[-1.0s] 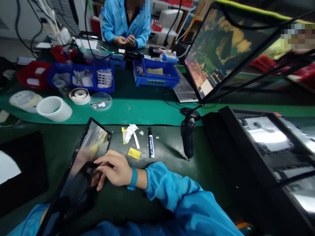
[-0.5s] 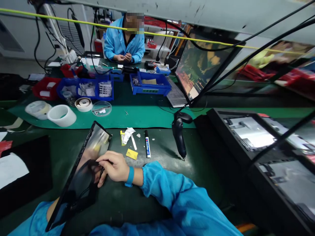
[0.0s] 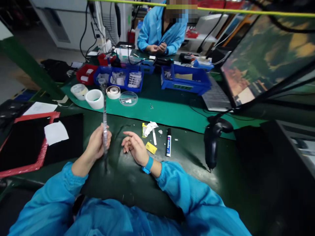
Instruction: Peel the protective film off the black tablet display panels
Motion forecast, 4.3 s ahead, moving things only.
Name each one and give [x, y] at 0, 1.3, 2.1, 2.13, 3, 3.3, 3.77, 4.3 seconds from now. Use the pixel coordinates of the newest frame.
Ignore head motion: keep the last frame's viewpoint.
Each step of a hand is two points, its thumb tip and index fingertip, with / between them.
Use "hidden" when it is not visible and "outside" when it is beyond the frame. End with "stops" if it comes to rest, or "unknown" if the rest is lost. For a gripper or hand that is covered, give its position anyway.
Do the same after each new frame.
black tablet display panel: [105, 128] [111, 124] [111, 124] stops
left hand: [105, 125]/[108, 128] [97, 127]/[102, 119] [97, 128]/[103, 120] [97, 128]/[104, 120] [98, 129]/[104, 120] [99, 129]/[104, 120] [99, 129]/[104, 120] [99, 132]/[104, 122]
right hand: [131, 138]/[124, 133] [124, 139]/[122, 136] stops

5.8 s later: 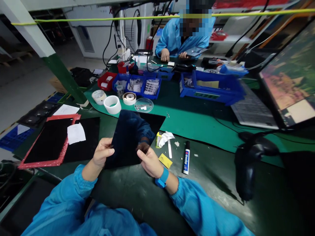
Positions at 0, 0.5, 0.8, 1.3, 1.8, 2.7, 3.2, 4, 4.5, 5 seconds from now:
black tablet display panel: [134, 138] [135, 146] [134, 147] [135, 147] [135, 148] [132, 138] [131, 144] [132, 150] [130, 149] [123, 137]
left hand: [114, 151]/[119, 145] [114, 163]/[118, 158] [113, 166]/[120, 156] [113, 167]/[120, 159] [112, 169]/[119, 160] [115, 135]/[117, 130] [122, 133]/[121, 137] [127, 137]/[125, 141] [125, 136]/[123, 138] [113, 133]/[119, 134]
right hand: [138, 151]/[138, 152] [136, 153]/[134, 148] [136, 154]/[134, 146] [136, 155]/[134, 149] [136, 154]/[134, 146] [136, 156]/[138, 163] [136, 184]/[124, 155] [128, 196]/[124, 151] [124, 201]/[123, 151] [127, 175]/[123, 163]

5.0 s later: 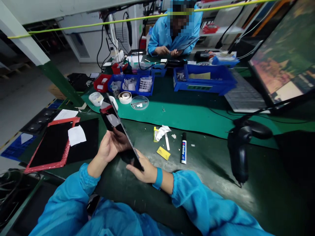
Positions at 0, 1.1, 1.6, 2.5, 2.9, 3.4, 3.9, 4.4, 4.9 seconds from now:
black tablet display panel: [120, 133] [128, 133] [134, 133] [134, 125] [139, 120] [148, 128] [145, 129] [141, 130] [141, 128]
left hand: [110, 130]/[116, 131] [119, 133]/[118, 127] [118, 132]/[120, 130] [121, 131]/[126, 131] [127, 137]/[131, 135] [124, 138]/[120, 141] [112, 136]/[113, 143] [107, 135]/[108, 149] [112, 134]/[113, 143]
right hand: [126, 167]/[122, 157] [150, 142]/[144, 139] [154, 142]/[151, 131] [153, 150]/[157, 128] [154, 150]/[160, 125] [159, 143]/[172, 116] [167, 129]/[180, 112] [167, 127]/[179, 118] [165, 121]/[176, 116]

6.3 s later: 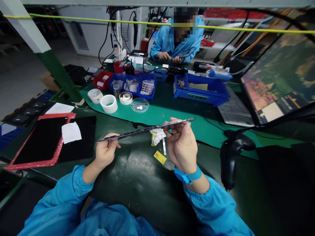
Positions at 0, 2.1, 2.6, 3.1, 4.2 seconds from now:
black tablet display panel: [144, 130] [140, 142] [154, 100] [154, 137] [152, 141]
black foam tray: [24, 200] hidden hidden hidden outside
right hand: [189, 122]/[173, 122] [153, 144]/[152, 136] [201, 120]/[185, 134] [135, 146]/[139, 156] [129, 161]/[136, 165]

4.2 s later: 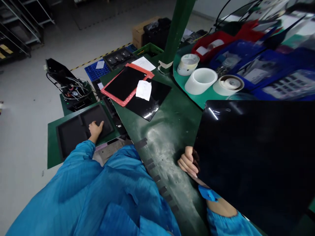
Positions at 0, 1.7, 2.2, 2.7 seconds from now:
black tablet display panel: [258, 164] outside outside hidden
right hand: [191, 152]/[193, 162] outside outside unknown

